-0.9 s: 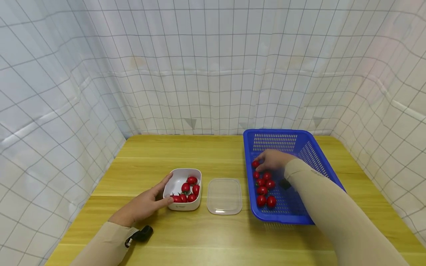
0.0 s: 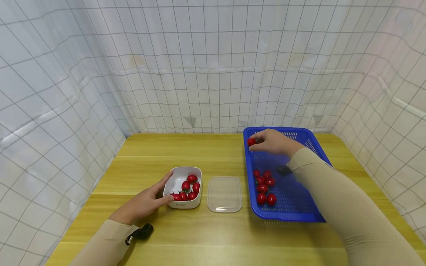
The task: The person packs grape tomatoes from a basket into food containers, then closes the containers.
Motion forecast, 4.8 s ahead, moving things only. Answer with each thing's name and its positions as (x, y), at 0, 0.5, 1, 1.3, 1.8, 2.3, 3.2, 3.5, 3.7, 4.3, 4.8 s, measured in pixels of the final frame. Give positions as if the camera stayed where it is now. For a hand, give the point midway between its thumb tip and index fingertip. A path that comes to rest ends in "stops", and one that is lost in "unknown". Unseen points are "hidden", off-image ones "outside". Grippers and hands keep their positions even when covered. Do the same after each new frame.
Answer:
red grape tomato: (252, 142) (224, 144) (202, 155) (194, 161) (189, 165) (186, 170) (179, 180) stops
right hand: (242, 147) (215, 150) (195, 162) (187, 168) (183, 171) (180, 172) (219, 148) (238, 149) (246, 154) (259, 171) (258, 173)

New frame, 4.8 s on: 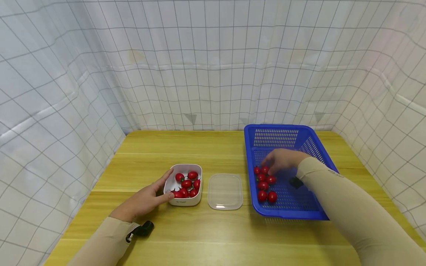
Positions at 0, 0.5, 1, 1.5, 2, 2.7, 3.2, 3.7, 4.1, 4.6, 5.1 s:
red grape tomato: (265, 170) (265, 169) (264, 169) (264, 169) (264, 169) (266, 164) (260, 141) (222, 148) (203, 156) (191, 166) (185, 178)
right hand: (258, 171) (257, 171) (257, 172) (257, 172) (257, 172) (258, 166) (250, 145) (214, 152) (195, 159) (184, 169) (178, 169)

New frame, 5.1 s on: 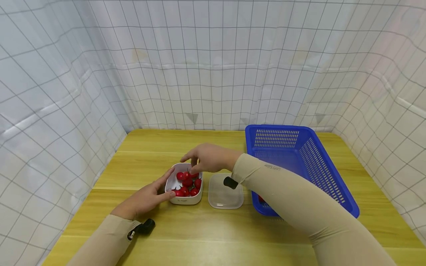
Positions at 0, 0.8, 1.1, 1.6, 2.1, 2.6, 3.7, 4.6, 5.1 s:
red grape tomato: (186, 177) (191, 185) stops
right hand: (179, 167) (237, 149) (258, 170) (265, 180) stops

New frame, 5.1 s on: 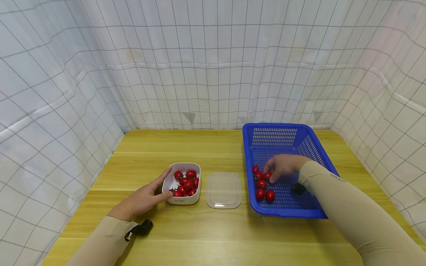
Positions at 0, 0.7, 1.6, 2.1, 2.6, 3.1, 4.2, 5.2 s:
red grape tomato: (268, 176) (267, 176) (268, 176) (268, 175) (269, 175) (268, 175) (231, 146) hidden
right hand: (261, 180) (261, 180) (261, 180) (262, 180) (262, 179) (262, 179) (223, 152) (173, 166)

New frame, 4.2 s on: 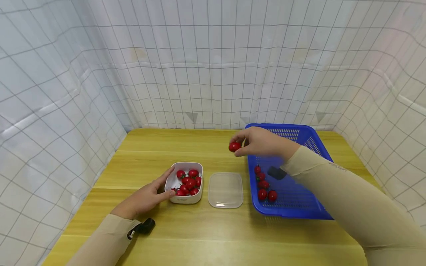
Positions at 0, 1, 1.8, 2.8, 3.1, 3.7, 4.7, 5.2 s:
red grape tomato: (234, 146) hidden (192, 183) stops
red grape tomato: (258, 169) (258, 169) (258, 169) (257, 169) (257, 169) (258, 168) (256, 152) (250, 141)
right hand: (225, 152) (175, 165) (239, 138) (250, 170) (250, 171) (251, 172) (248, 156) (241, 145)

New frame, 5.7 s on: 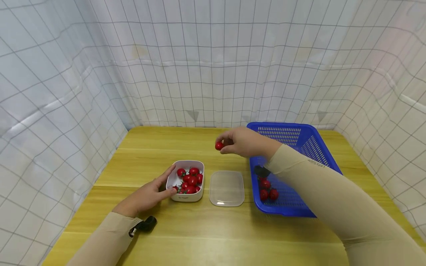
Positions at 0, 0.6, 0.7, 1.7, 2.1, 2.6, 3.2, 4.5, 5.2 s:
red grape tomato: (219, 146) (197, 153) (196, 153) (182, 174) (177, 182) stops
right hand: (212, 150) (190, 158) (189, 158) (178, 163) (184, 157) (217, 139) (251, 158) (255, 177) (254, 177)

